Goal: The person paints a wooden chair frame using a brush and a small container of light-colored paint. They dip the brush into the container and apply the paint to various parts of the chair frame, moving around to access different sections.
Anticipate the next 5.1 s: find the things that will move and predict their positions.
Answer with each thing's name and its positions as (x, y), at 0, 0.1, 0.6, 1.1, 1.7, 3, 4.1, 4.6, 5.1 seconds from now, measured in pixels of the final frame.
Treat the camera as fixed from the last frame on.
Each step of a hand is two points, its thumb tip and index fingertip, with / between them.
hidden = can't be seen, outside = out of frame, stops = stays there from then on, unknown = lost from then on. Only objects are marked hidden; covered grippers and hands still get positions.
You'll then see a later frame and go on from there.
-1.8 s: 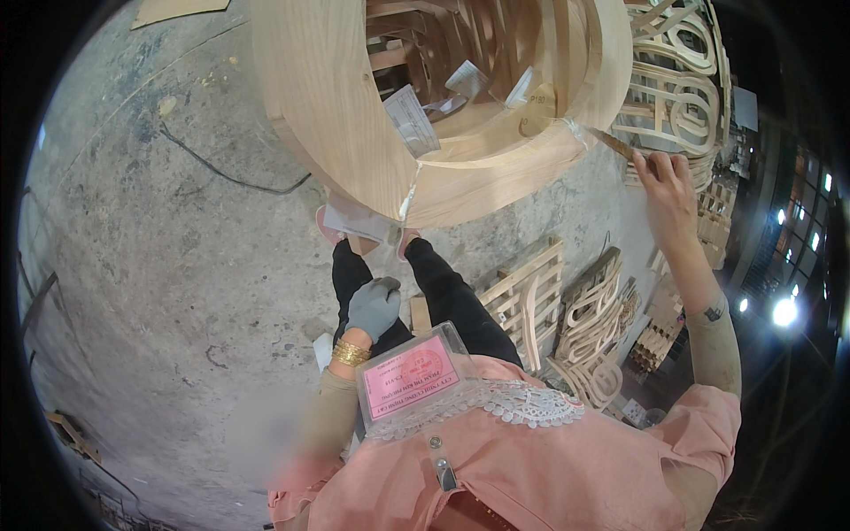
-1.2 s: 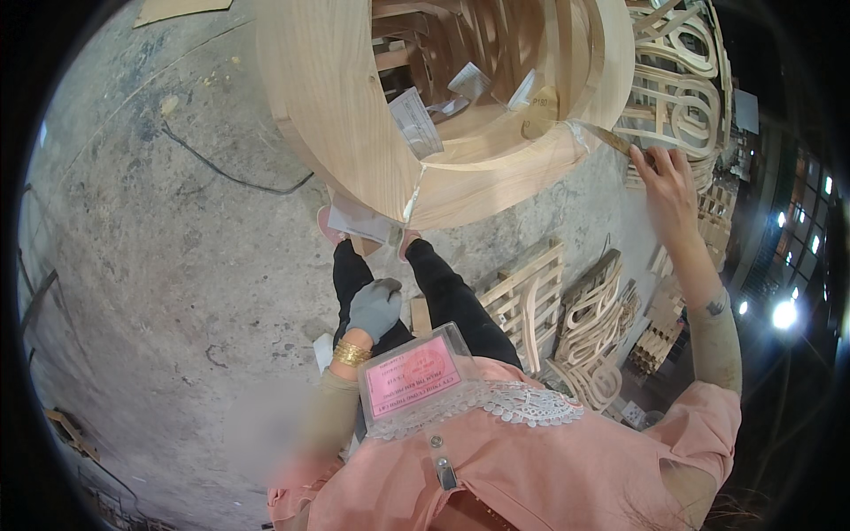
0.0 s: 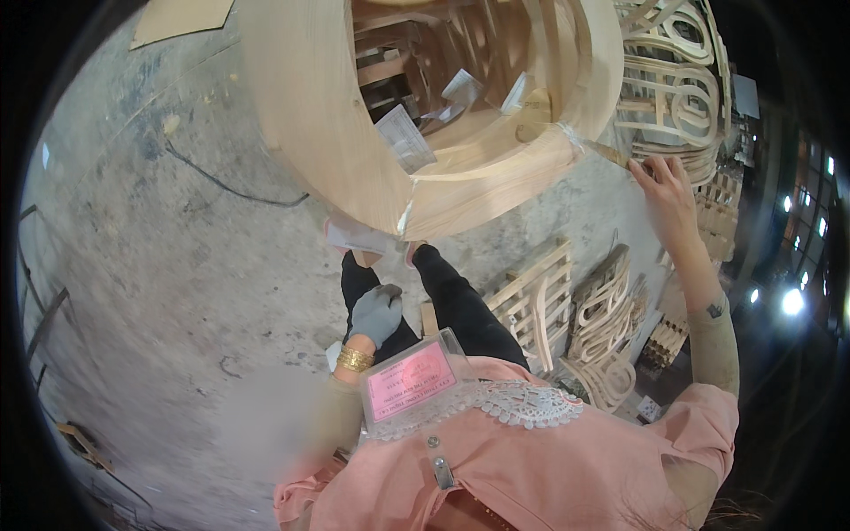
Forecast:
flat narrow applicator stick (brush): (606, 151) (608, 158) (608, 210) (576, 279) (570, 318) (513, 150) (501, 110) (574, 122) outside
left hand: (398, 296)/(397, 291) (395, 295)/(396, 291) (390, 302)/(389, 295) (421, 304)/(418, 292) (559, 289)/(553, 282) (469, 163)/(466, 163) (480, 171)/(477, 170) (457, 296)/(454, 298) (158, 16)/(98, 54)
right hand: (652, 185)/(636, 161) (653, 193)/(638, 169) (616, 242)/(609, 229) (574, 293)/(567, 289) (578, 305)/(577, 309) (512, 160)/(510, 162) (499, 126)/(495, 121) (573, 136)/(567, 134) outside

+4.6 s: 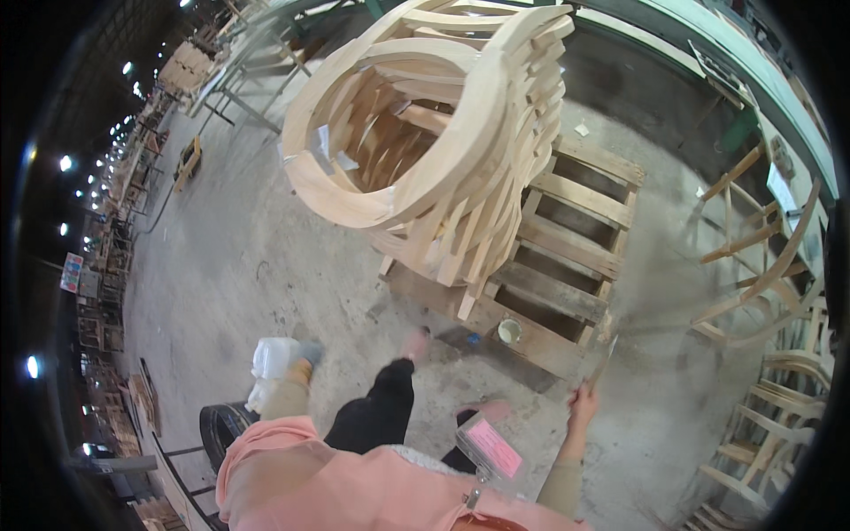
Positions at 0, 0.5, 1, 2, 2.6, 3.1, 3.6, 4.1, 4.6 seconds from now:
flat narrow applicator stick (brush): (600, 369) (587, 52) hidden hidden hidden hidden hidden hidden hidden
wooden chair frame with round back: (425, 56) (425, 56) (479, 80) outside hidden (795, 410) (766, 363) (748, 346) (764, 330)
left hand: (321, 340)/(320, 343) (314, 56)/(309, 52) (416, 20)/(423, 20) outside unknown
right hand: (584, 382)/(583, 379) (569, 74)/(568, 84) (545, 38)/(544, 50) unknown

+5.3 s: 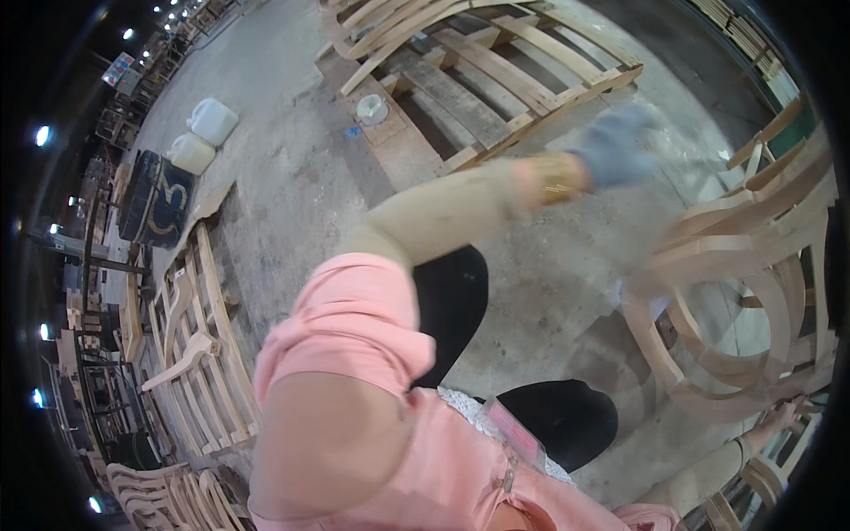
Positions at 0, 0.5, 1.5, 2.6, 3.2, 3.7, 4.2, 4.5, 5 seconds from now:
flat narrow applicator stick (brush): hidden (715, 508) (678, 435) (404, 107) (624, 177) (740, 314) (692, 324) (674, 326) (590, 258)
white paint cup on brown board: (372, 110) (372, 110) (372, 110) (379, 108) (590, 119) (716, 230) (707, 190) (438, 141) (405, 144)
left hand: (663, 162)/(654, 125) (384, 129)/(374, 128) (379, 144)/(374, 150) (372, 136)/(371, 129) (520, 104)/(534, 91) (662, 163)/(682, 149) (648, 154)/(658, 143) (419, 156)/(427, 150) (429, 142)/(420, 133)
right hand: (802, 401)/(802, 397) (711, 485)/(718, 477) (646, 433)/(655, 424) (400, 124)/(404, 123) (665, 252)/(657, 204) (737, 385)/(746, 344) (745, 432)/(767, 407) (671, 361)/(673, 348) (599, 290)/(601, 280)

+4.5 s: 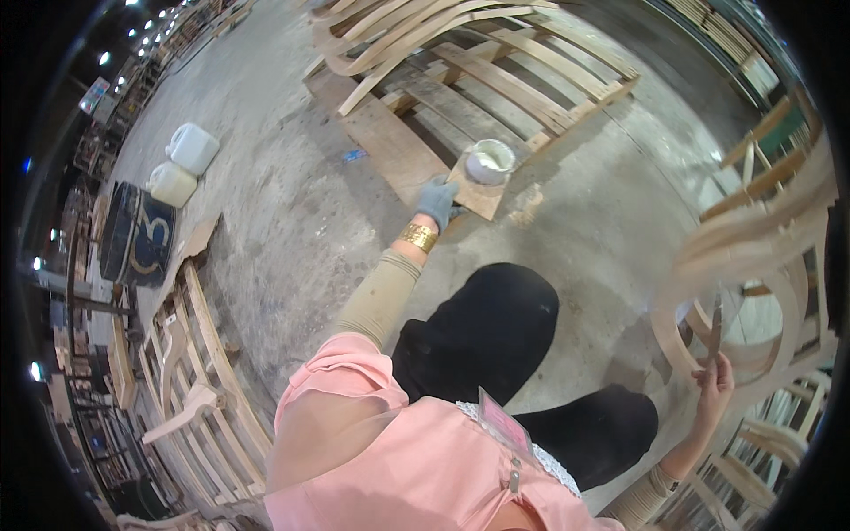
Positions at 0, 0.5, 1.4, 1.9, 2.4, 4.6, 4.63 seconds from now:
flat narrow applicator stick (brush): (716, 332) (649, 279) (733, 395) outside hidden (798, 388) (796, 391)
white paint cup on brown board: (489, 165) (440, 166) hidden hidden hidden hidden hidden
left hand: (467, 181)/(472, 173) (466, 164)/(455, 154) unknown
right hand: (716, 363)/(716, 351) (658, 309)/(657, 299) (719, 433)/(718, 424) outside unknown

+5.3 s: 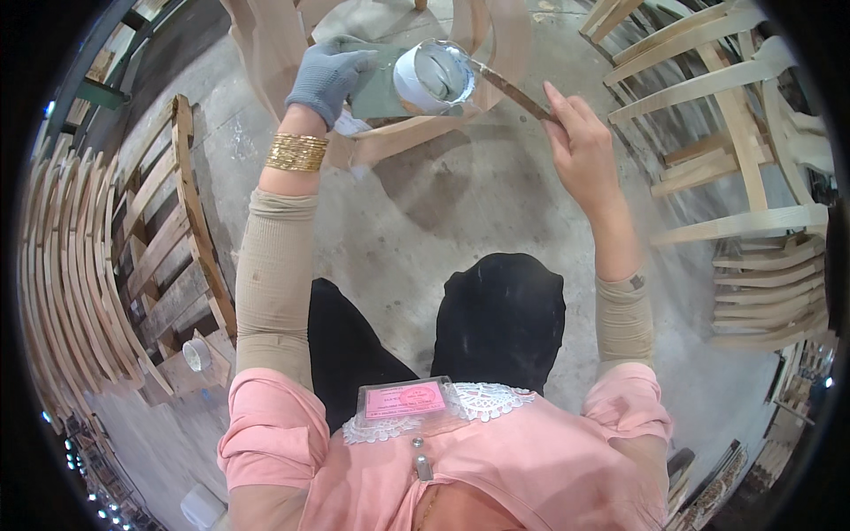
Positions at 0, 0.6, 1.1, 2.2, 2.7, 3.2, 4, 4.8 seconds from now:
flat narrow applicator stick (brush): (513, 92) (489, 113) (484, 109) (481, 103) (480, 95) (492, 95) (453, 64) outside
white paint cup on green board: (430, 78) (389, 163) (332, 159) (328, 167) (338, 165) (363, 147) (397, 52) outside
left hand: (374, 57)/(372, 50) (360, 146)/(356, 143) (328, 144)/(327, 140) (328, 142)/(331, 137) (335, 141)/(338, 133) (351, 131)/(353, 127) (319, 35)/(321, 19) outside
right hand: (554, 117)/(544, 88) (506, 131)/(499, 120) (491, 127)/(488, 115) (498, 113)/(476, 98) (495, 101)/(471, 90) (519, 121)/(509, 108) (534, 98)/(499, 80) (580, 21)/(569, 13)

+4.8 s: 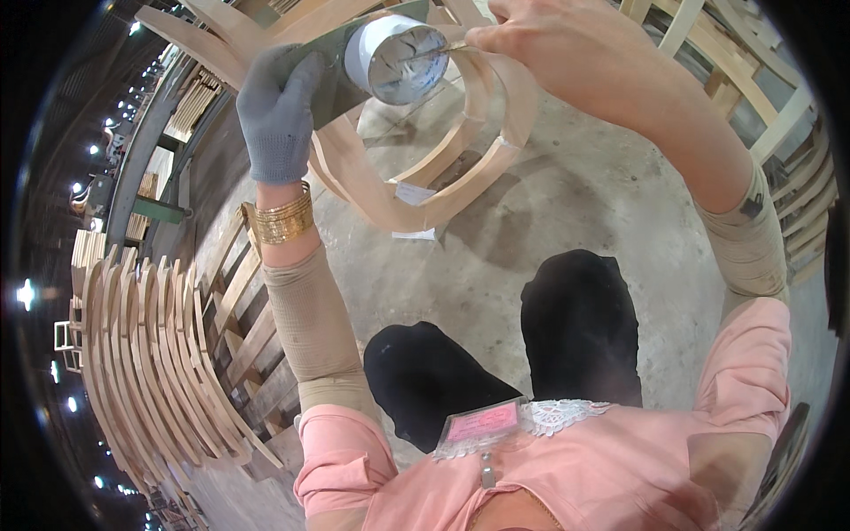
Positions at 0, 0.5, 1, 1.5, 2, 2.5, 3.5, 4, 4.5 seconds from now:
flat narrow applicator stick (brush): (454, 48) (459, 45) (486, 82) (508, 119) (516, 133) stops
white paint cup on green board: (393, 60) (382, 45) (414, 46) (461, 119) (460, 163) (462, 206) stops
left hand: (312, 64)/(304, 53) (306, 48)/(295, 37) (332, 46)/(324, 36) (418, 129)/(409, 125) (426, 171)/(421, 170) (426, 201)/(424, 197) (433, 201)/(434, 199) stops
right hand: (533, 57)/(526, 53) (522, 47)/(479, 34) (525, 89)/(494, 76) (550, 133)/(532, 115) (546, 140)/(534, 132) (523, 137)/(517, 134) (525, 129)/(524, 130) (522, 133)/(517, 130) (528, 131)/(505, 132)

